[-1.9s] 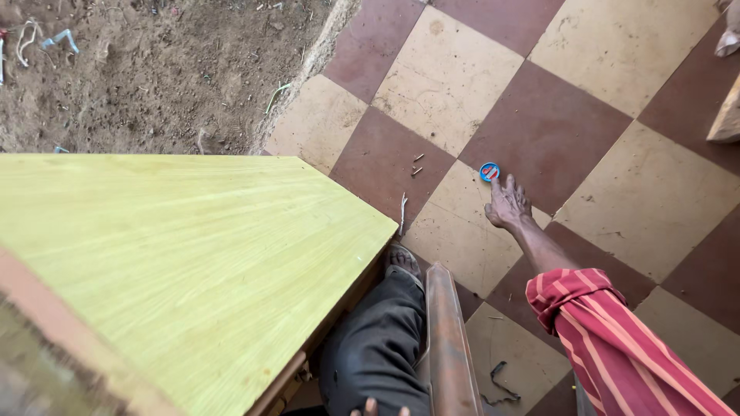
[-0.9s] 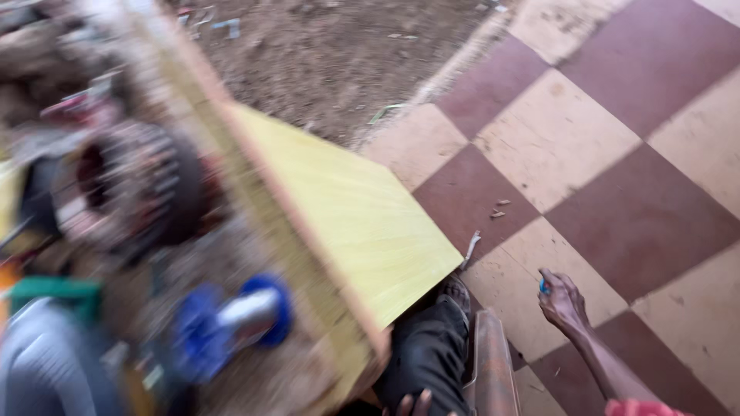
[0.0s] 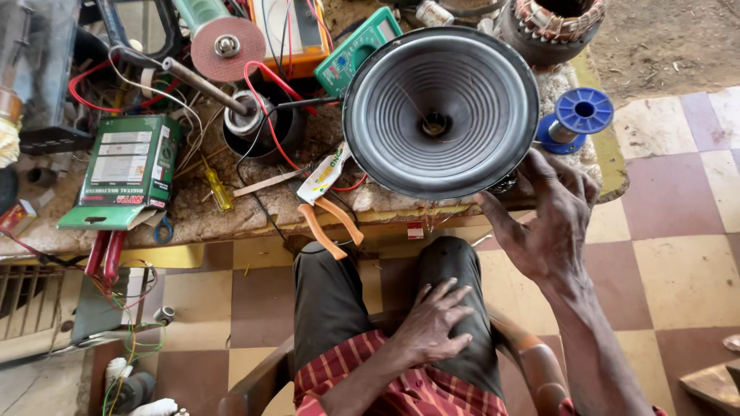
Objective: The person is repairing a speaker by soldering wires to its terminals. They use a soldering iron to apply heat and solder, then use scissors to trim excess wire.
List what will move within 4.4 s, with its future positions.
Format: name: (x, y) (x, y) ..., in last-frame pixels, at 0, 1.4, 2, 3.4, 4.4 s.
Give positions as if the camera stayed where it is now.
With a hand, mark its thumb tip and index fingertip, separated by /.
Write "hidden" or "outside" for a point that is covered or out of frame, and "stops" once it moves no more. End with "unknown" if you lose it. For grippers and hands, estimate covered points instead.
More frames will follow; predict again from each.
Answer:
small round blue tin: (504, 184) (490, 190) stops
short thin copper wire: hidden (458, 254) (439, 250) (432, 252) (419, 210)
left hand: (468, 343)/(470, 313) (439, 249)/(452, 242) (441, 259)/(454, 257) (418, 253)/(424, 258) (419, 224)/(426, 225)
right hand: (483, 197)/(525, 146) (468, 273)/(469, 253) (451, 241)/(443, 236) (447, 261)/(441, 256) (469, 281)/(456, 270)

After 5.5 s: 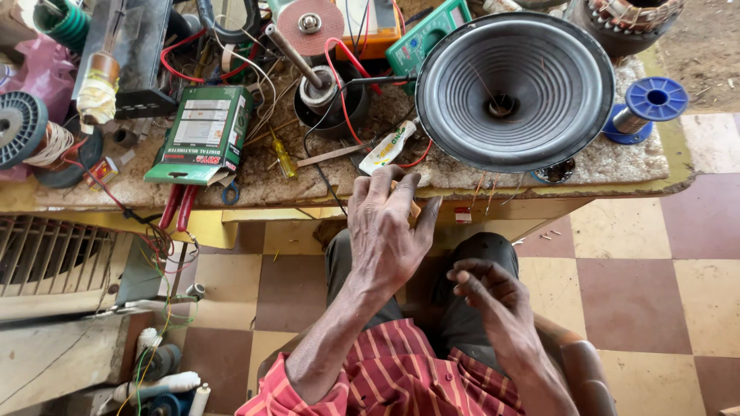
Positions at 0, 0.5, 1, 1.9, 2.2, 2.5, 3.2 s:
left hand: (433, 200)/(415, 178) (435, 213)/(431, 203) (440, 223)/(435, 217) (445, 246)/(452, 243) (444, 254)/(453, 246) (438, 259)/(451, 250) (449, 251)/(455, 250)
right hand: (466, 277)/(459, 268) (462, 281)/(455, 271) (463, 283)/(456, 273) (472, 249)/(468, 232) (465, 240)/(461, 221) stops

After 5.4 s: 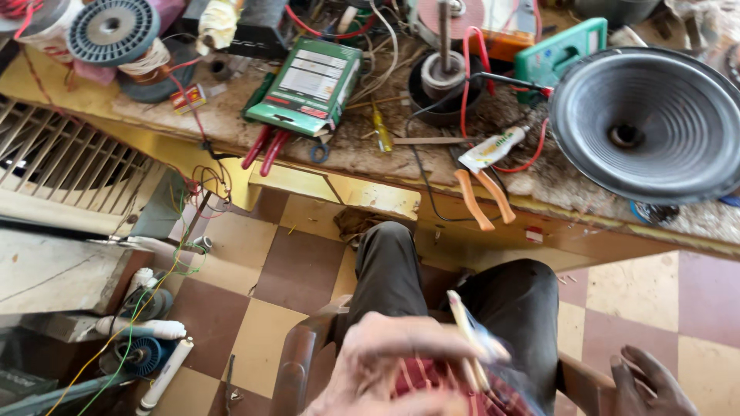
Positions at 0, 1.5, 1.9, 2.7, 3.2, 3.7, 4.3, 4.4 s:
blue-handled scissors: (319, 151) (319, 151) (317, 146) (311, 131) (322, 166) (450, 310) (411, 269) (425, 270)
green multimeter box: (308, 87) (308, 87) (308, 87) (301, 70) (301, 91) stops
left hand: (469, 409)/(488, 379) (244, 335)/(272, 300) (316, 172)/(310, 146) (311, 158)/(308, 152) (276, 231)/(279, 223) (399, 366)/(397, 354) (422, 280)/(435, 289) (423, 272)/(431, 285)
right hand: (618, 352)/(635, 344) (428, 313)/(430, 282) (450, 319)/(458, 293) (461, 327)/(467, 300) (456, 325)/(463, 305) (469, 311)/(457, 294) (535, 281)/(524, 266) (547, 245)/(523, 233)

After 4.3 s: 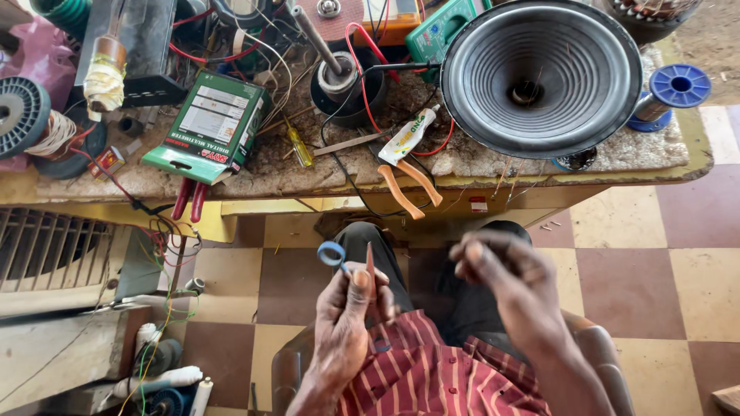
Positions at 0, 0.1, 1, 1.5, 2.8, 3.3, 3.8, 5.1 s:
blue-handled scissors: (353, 272) (368, 268) (473, 195) (483, 198) (459, 185) (459, 180) (459, 189) (453, 209)
left hand: (364, 279)/(382, 283) (365, 271)/(379, 280) (477, 230)/(453, 202) (475, 226)/(457, 201) (474, 204)/(439, 191) (474, 198)/(444, 182) (473, 208)/(441, 196) (460, 244)/(448, 215)
right hand: (469, 252)/(459, 240) (476, 214)/(456, 207) (493, 207)/(477, 193) (484, 207)/(482, 201) (470, 199)/(461, 186) (465, 188)/(456, 183) (464, 185)/(459, 180) (463, 180)/(456, 178)

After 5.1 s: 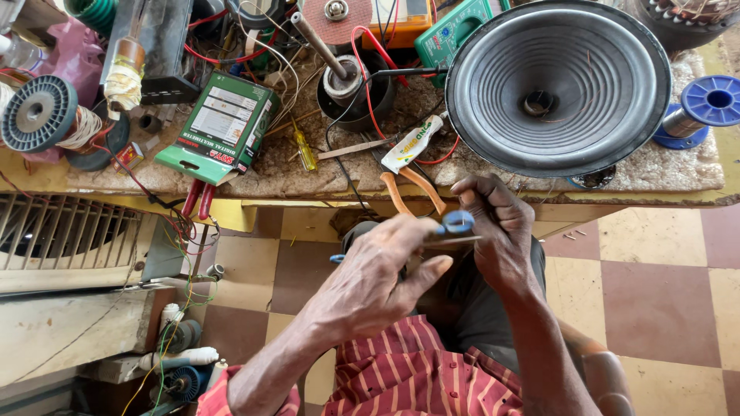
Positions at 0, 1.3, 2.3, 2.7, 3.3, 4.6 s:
blue-handled scissors: (434, 235) (447, 246) (411, 239) (439, 212) (439, 210) (438, 217)
short thin copper wire: hidden (471, 206) (450, 186) (456, 185) (453, 188) (453, 190)
left hand: (447, 266)/(439, 234) (460, 230)/(469, 208) (417, 227)/(415, 204) (443, 207)/(440, 177) (441, 201)/(443, 185) (440, 214)/(437, 182)

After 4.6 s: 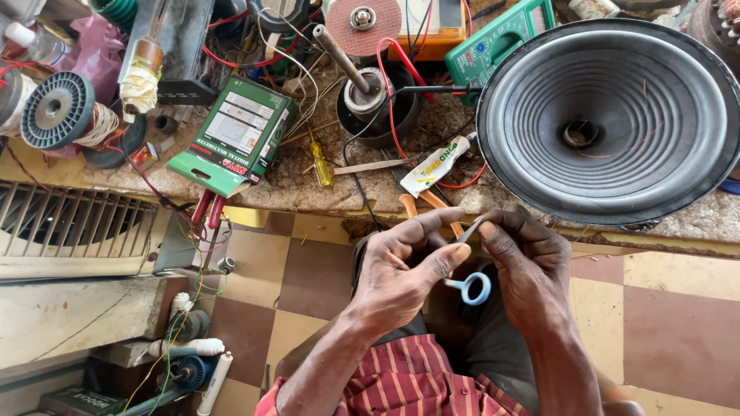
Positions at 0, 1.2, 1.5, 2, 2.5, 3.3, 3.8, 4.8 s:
blue-handled scissors: (457, 254) (457, 250) (453, 247) (392, 239) (376, 286) (361, 296) (403, 177) (376, 199)
short thin copper wire: (475, 223) (474, 221) (472, 224) (471, 223) (408, 343) (460, 347) (497, 317) (483, 346)
left hand: (460, 252)/(458, 214) (462, 244)/(459, 213) (457, 238)/(459, 224) (388, 231)/(387, 211) (377, 273)/(375, 255) (362, 261)/(359, 248) (394, 161)/(397, 130) (468, 354)/(476, 348)
right hand: (489, 230)/(484, 221) (487, 230)/(483, 220) (484, 231)/(479, 223) (485, 229)/(482, 220) (435, 345)/(434, 334) (481, 357)/(476, 345) (519, 365)/(506, 354) (498, 373)/(479, 365)

